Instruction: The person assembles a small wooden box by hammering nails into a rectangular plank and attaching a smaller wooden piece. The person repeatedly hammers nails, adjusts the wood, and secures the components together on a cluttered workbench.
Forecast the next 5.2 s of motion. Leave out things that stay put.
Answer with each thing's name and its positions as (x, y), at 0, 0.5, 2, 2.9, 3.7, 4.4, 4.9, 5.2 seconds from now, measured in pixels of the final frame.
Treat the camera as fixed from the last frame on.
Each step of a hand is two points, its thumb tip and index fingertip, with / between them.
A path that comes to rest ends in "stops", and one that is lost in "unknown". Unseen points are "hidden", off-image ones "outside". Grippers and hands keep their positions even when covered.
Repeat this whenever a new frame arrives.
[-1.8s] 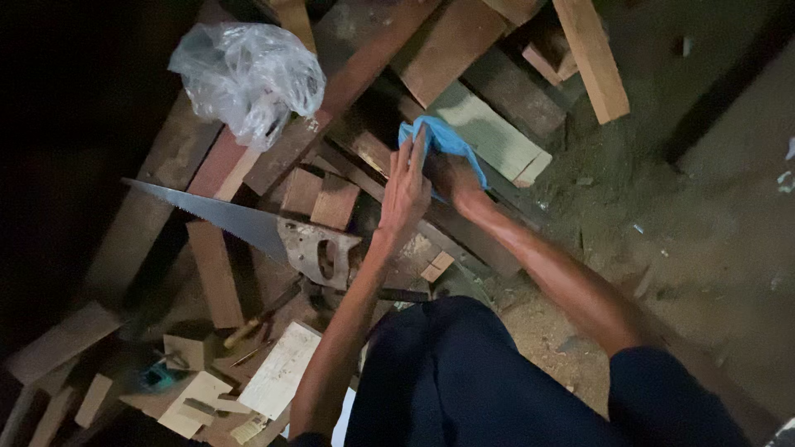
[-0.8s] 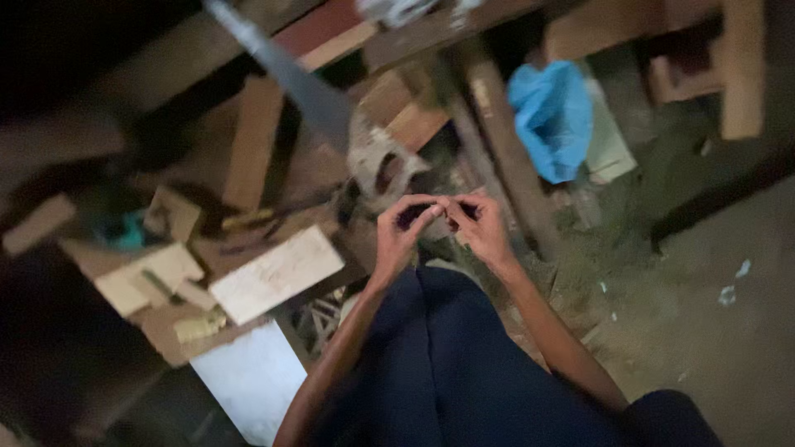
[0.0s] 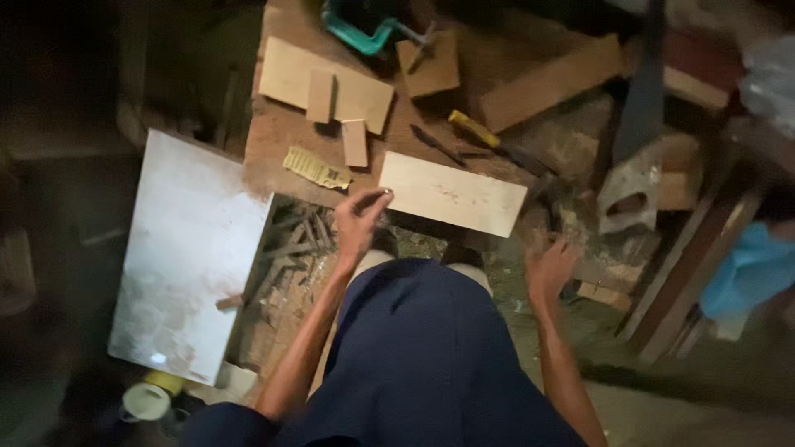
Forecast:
claw hammer with black handle: (551, 217) (551, 217) (495, 242) (451, 250) (416, 236) (416, 228) (421, 225) (424, 227)
small metal nail: (389, 192) (355, 168) (344, 155) stops
left hand: (389, 196)/(388, 191) (350, 172)/(348, 163) (340, 166)/(339, 152) (345, 169)/(342, 153) (350, 167)/(343, 150) stops
right hand: (533, 245)/(555, 237) (555, 228)/(577, 235) (452, 268)/(458, 275) (422, 266)/(429, 281) (402, 251)/(412, 268) (399, 245)/(408, 259) stops

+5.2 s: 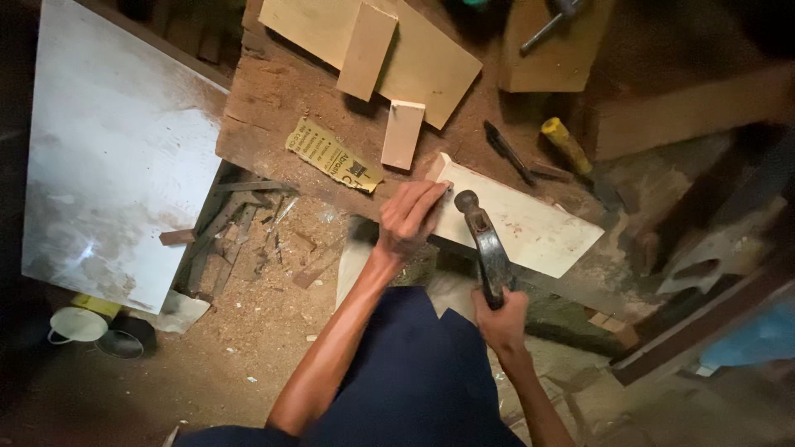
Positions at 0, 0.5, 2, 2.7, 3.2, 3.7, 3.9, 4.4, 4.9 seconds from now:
claw hammer with black handle: (488, 250) (486, 257) (481, 247) (489, 257) (496, 250) (486, 241) (486, 242) (501, 262) (490, 241)
left hand: (441, 194)/(442, 182) (442, 197)/(444, 180) (446, 191)/(459, 167) (448, 190)/(461, 163) (452, 190)/(467, 162) (450, 193)/(477, 162) (449, 194)/(477, 164) (455, 190)/(478, 163) (458, 190)/(480, 163)
right hand: (475, 290)/(482, 308) (471, 286)/(474, 305) (464, 287)/(481, 308) (468, 292)/(473, 299) (472, 288)/(476, 301) (471, 282)/(476, 298) (473, 288)/(488, 295) (475, 286)/(477, 301) (475, 284)/(477, 292)

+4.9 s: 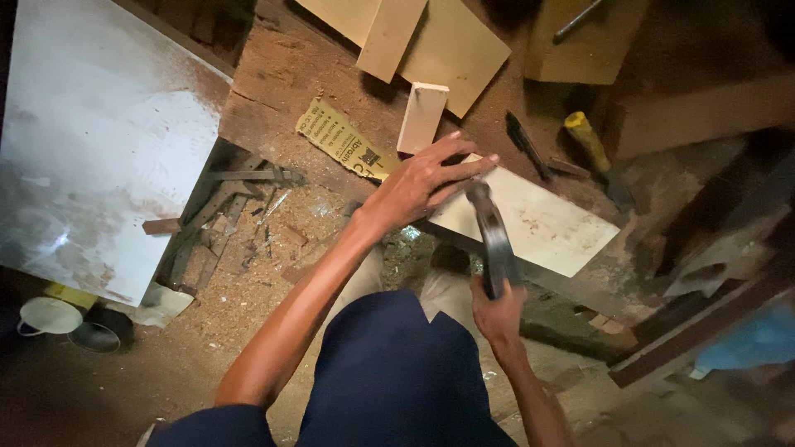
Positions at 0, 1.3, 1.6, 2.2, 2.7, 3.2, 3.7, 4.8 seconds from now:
claw hammer with black handle: (494, 241) (505, 235) (514, 254) (494, 234) (500, 241) (511, 271) (488, 234) (499, 248)
left hand: (471, 187)/(496, 159) (473, 181)/(497, 158) (473, 182)/(496, 152) (469, 178)/(487, 147) stops

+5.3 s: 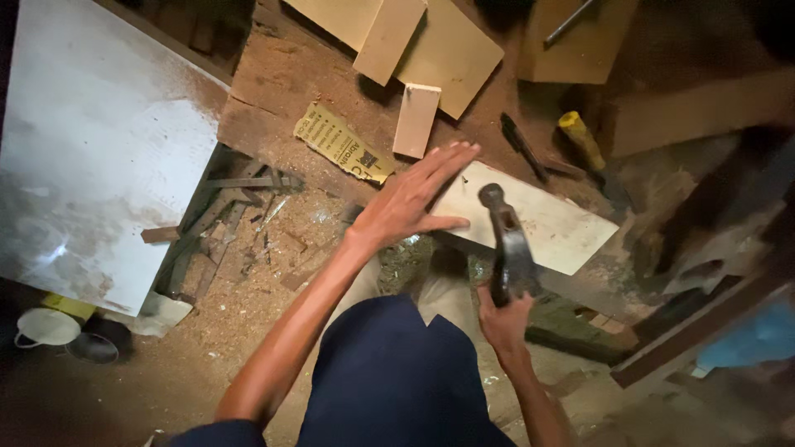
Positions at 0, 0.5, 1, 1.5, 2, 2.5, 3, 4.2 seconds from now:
claw hammer with black handle: (511, 246) (514, 241) (593, 181) (560, 160) (564, 160) (558, 155) (558, 147) (577, 216)
small brown wooden side piece: hidden (444, 183) (456, 186) (459, 184) (456, 182) (455, 181) (456, 179) (466, 173)
left hand: (471, 228)/(475, 145) (466, 247)/(460, 141) (441, 240)/(434, 201) (435, 232)/(438, 209) (436, 233)/(435, 217) (434, 227)/(434, 210) (438, 227)/(436, 205) (485, 190)/(464, 175)
right hand: (478, 285)/(485, 306) (484, 281)/(490, 298) (534, 221)/(553, 204) (522, 204)/(542, 194) (523, 200)/(540, 191) (520, 197)/(538, 189) (523, 196)/(543, 198) (557, 269)/(563, 282)

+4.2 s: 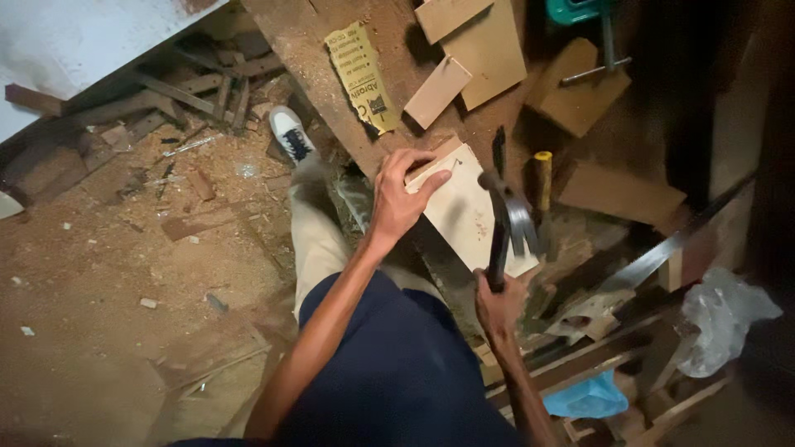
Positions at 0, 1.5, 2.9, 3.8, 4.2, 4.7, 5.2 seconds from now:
pale rectangular wooden plank: (470, 211) (469, 213) (471, 209) (471, 206) (485, 203) (496, 220) (487, 220)
claw hammer with black handle: (504, 228) (489, 214) (490, 209) (491, 224) (499, 238) (545, 252) (533, 262)
small brown wooden side piece: (435, 155) (437, 152) (436, 145) (443, 140) (428, 137) (448, 161) (442, 174)
left hand: (448, 173)/(431, 158) (448, 173)/(431, 156) (448, 167)/(431, 148) (452, 167)/(436, 142) (442, 161)/(428, 133) (459, 184)/(446, 162) (455, 190)/(444, 170)
right hand: (479, 271)/(482, 284) (468, 254)/(472, 273) (459, 247)/(458, 267) (458, 266)/(463, 289) (474, 263)/(468, 285) (532, 275)/(527, 282) (516, 258)/(512, 250)

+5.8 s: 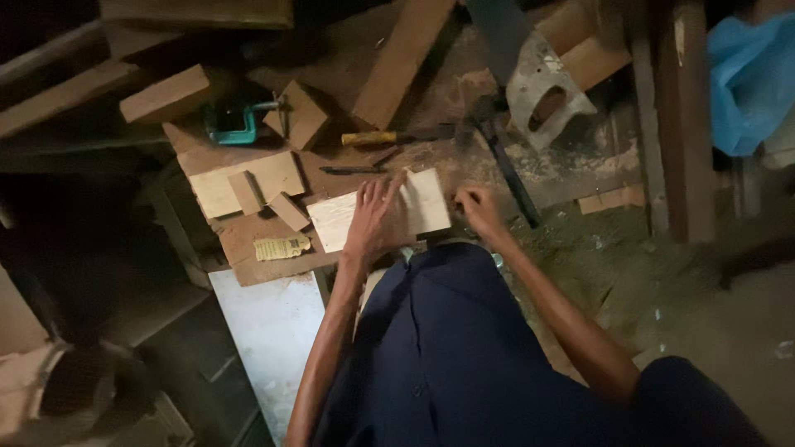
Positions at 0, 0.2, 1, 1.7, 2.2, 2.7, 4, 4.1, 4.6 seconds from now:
pale rectangular wooden plank: (379, 211) (370, 214) (378, 202) (382, 200) (386, 198) (388, 198) (361, 203) (364, 203) (353, 192)
claw hammer with black handle: (498, 155) (498, 155) (498, 155) (498, 155) (498, 155) (498, 155) (498, 155) (483, 149) (487, 144)
small pale wooden piece: hidden (421, 190) (443, 194) (439, 179) (447, 202) (449, 203) hidden hidden hidden
left hand: (384, 214)/(398, 168) (398, 244)/(382, 180) (407, 233)/(391, 165) (412, 225)/(400, 163) (415, 223)/(410, 161) (417, 216)/(412, 159) (386, 214)/(363, 190) (369, 219)/(350, 202) (358, 219)/(338, 195)
right hand: (455, 195)/(450, 200) (442, 196)/(444, 185) (449, 210)/(455, 196) (444, 205)/(457, 183) (445, 212)/(451, 193) (445, 216)/(450, 196) (483, 196)/(502, 173) (487, 190)/(508, 168) (476, 199)/(498, 208)

